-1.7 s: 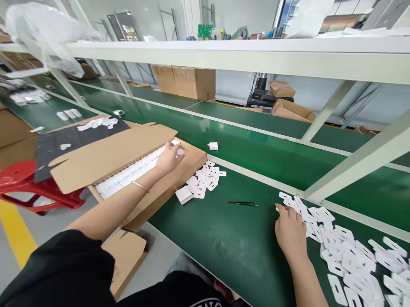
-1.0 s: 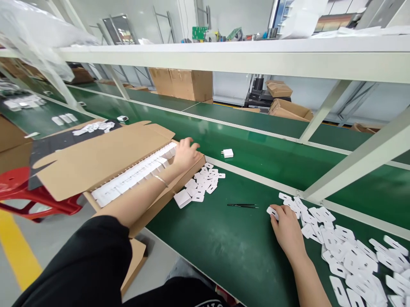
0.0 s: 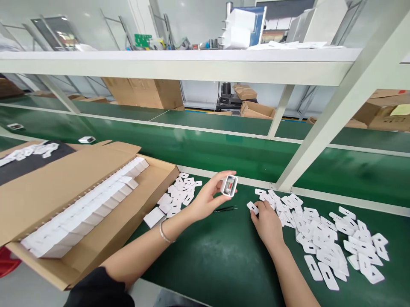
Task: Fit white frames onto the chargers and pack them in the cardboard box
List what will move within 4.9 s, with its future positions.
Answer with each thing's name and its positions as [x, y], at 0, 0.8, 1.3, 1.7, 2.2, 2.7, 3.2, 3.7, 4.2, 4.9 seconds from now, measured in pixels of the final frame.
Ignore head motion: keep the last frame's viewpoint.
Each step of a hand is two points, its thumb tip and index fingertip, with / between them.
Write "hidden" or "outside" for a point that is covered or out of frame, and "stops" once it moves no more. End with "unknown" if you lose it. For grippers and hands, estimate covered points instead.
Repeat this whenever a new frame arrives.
white charger: [229, 185] [216, 211] [218, 215] [221, 217] [229, 211] [225, 215] [225, 216] [225, 215] [223, 216] [221, 211]
white slotted plastic frame: [252, 207] [234, 212] [223, 218] [224, 222] [233, 215] [227, 220] [228, 220] [228, 219] [226, 221] [225, 214]
left hand: [231, 196]/[232, 175] [213, 198]/[228, 207] [222, 213]/[230, 212] [223, 218]/[228, 211] [213, 204]/[225, 200] [222, 217]/[235, 208] [224, 215]/[236, 210] [225, 215]/[235, 213] [223, 214]/[235, 216] [223, 204]/[231, 197]
right hand: [254, 209]/[254, 207] [238, 216]/[233, 206] [228, 221]/[218, 211] [229, 215]/[224, 211] [233, 211]/[231, 208] [232, 214]/[228, 208] [231, 212]/[227, 211] [226, 215]/[226, 212] [230, 214]/[226, 212] [227, 215]/[225, 201]

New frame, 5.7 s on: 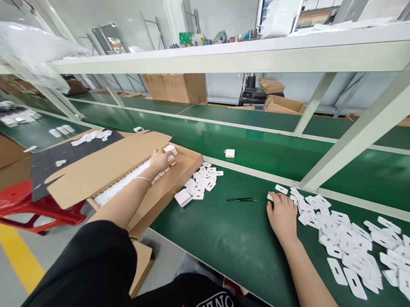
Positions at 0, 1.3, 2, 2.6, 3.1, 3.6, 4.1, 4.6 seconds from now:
white charger: [229, 153] [263, 175] [232, 194] [234, 198] [227, 188] [237, 201] stops
white slotted plastic frame: hidden [275, 194] [273, 191] [265, 191] [257, 190] stops
black tweezers: [241, 200] [241, 200] [241, 200] hidden hidden [265, 199] [257, 206] [256, 206]
left hand: [177, 159]/[174, 158] [265, 185]/[267, 163] [241, 198]/[236, 186] [240, 202]/[239, 191] [232, 191]/[231, 179] [246, 212]/[242, 193] stops
right hand: [271, 201]/[269, 194] [274, 195]/[273, 190] [274, 196]/[274, 189] [245, 205]/[242, 199] [266, 200]/[264, 195] [265, 206]/[260, 201] [252, 212]/[247, 208] [252, 213]/[247, 209]

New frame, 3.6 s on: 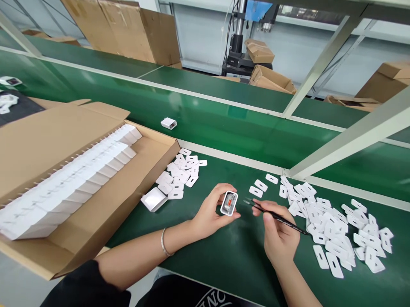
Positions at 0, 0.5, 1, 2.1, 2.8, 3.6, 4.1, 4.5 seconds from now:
white charger: [229, 203] [231, 205] [231, 204] [233, 205] [223, 185] [230, 203] [233, 205] [235, 208]
white slotted plastic frame: [256, 192] [256, 192] [256, 192] [256, 192] [256, 192] [258, 196] [255, 197] [236, 208]
black tweezers: [277, 217] [263, 224] [263, 225] [266, 227] [240, 209] [221, 194] stops
left hand: [240, 217]/[236, 193] [241, 218]/[238, 194] [240, 217]/[238, 193] [238, 210]/[241, 193] [227, 192]/[224, 180] [224, 196]/[237, 198] [229, 193]/[238, 202] [239, 206]/[243, 202]
right hand: [266, 212]/[261, 207] [249, 219]/[245, 217] [249, 220]/[244, 219] [251, 219]/[247, 214] [251, 202]/[237, 192] [256, 196]/[257, 194] [259, 193]/[255, 193] [242, 206]/[241, 202]

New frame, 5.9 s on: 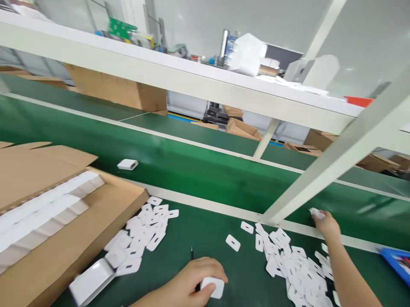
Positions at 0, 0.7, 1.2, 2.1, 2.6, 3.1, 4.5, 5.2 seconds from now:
white charger: [211, 287] [203, 254] [209, 273] [211, 268] [207, 265] [192, 251] [207, 273] [138, 199]
white charger: [317, 214] [211, 226] [214, 231] stops
white charger: [127, 165] [127, 165] [127, 165] [127, 165] [127, 165] [223, 190] [236, 226] [236, 226]
white slotted plastic frame: [213, 287] [199, 257] [207, 281] [210, 277] [208, 274] [190, 258] hidden hidden
left hand: [218, 285]/[229, 285] [206, 255]/[214, 245] [204, 269]/[220, 260] [204, 261]/[218, 255] [205, 261]/[216, 258] [186, 239]/[199, 241] [193, 254]/[209, 248] [147, 198]/[148, 186]
right hand: [314, 209]/[316, 210] [213, 235]/[209, 227] [219, 264]/[211, 253] [209, 266]/[208, 253] [210, 267]/[208, 258] [220, 191]/[223, 182] [206, 282]/[207, 256] [229, 246]/[231, 233]

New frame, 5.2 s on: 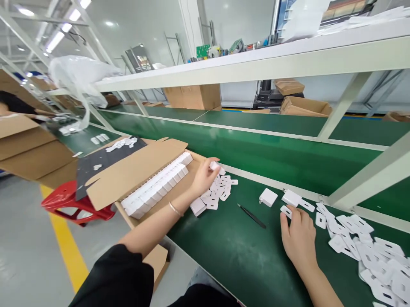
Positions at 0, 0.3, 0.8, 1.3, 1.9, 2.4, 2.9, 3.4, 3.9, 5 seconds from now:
white charger: [214, 165] [187, 159] [189, 168] stops
white charger: [268, 198] [268, 198] [268, 198] [271, 197] [263, 220] [263, 218] [266, 221] [272, 217] stops
white slotted plastic frame: [286, 211] [284, 210] [286, 215] [289, 217] [286, 214] [265, 219] [266, 223] [270, 227] [270, 228] hidden
left hand: [218, 167]/[218, 160] [193, 166]/[193, 162] [227, 172]/[228, 164] [270, 204]/[275, 185] [273, 226]/[269, 214] [267, 223]/[266, 216] [263, 220]/[270, 218] [268, 223]/[266, 212] stops
right hand: [284, 213]/[286, 206] [283, 218]/[284, 211] [288, 216]/[287, 210] [291, 217]/[290, 210] [286, 218]/[285, 211] [268, 225]/[264, 209] [269, 222]/[265, 213] [272, 224]/[272, 213] [272, 223]/[272, 216] [268, 222]/[270, 213]

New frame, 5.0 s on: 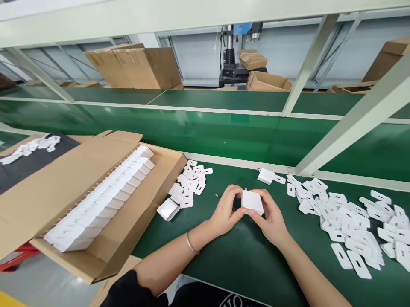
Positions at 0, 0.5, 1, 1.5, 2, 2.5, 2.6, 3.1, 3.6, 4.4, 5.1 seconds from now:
white charger: [252, 202] [255, 200] [250, 198] [243, 200] [154, 147] [144, 151] [144, 148] [149, 158] stops
white charger: [266, 177] [266, 177] [266, 177] [266, 177] [266, 177] [266, 177] [266, 177] [266, 177] [268, 175] [240, 199] [237, 203]
white slotted plastic frame: hidden hidden hidden hidden hidden [287, 189] [286, 189] [280, 189] [285, 186] [257, 192] [262, 192]
left hand: [247, 209]/[245, 197] [252, 208]/[250, 192] [246, 202]/[246, 189] [251, 208]/[247, 192] [161, 149]/[151, 136] [155, 154]/[149, 151] [154, 147]/[151, 145] [264, 195]/[264, 172] [269, 177]/[274, 174] [232, 197]/[246, 194] [235, 208]/[240, 193]
right hand: [248, 207]/[248, 196] [253, 204]/[252, 193] [247, 207]/[248, 193] [247, 209]/[239, 195] [284, 192]/[293, 180] [281, 187]/[283, 181] [281, 186]/[282, 176] [280, 187]/[279, 185] [283, 185]/[283, 180] [252, 199]/[251, 189] [241, 203]/[239, 204]

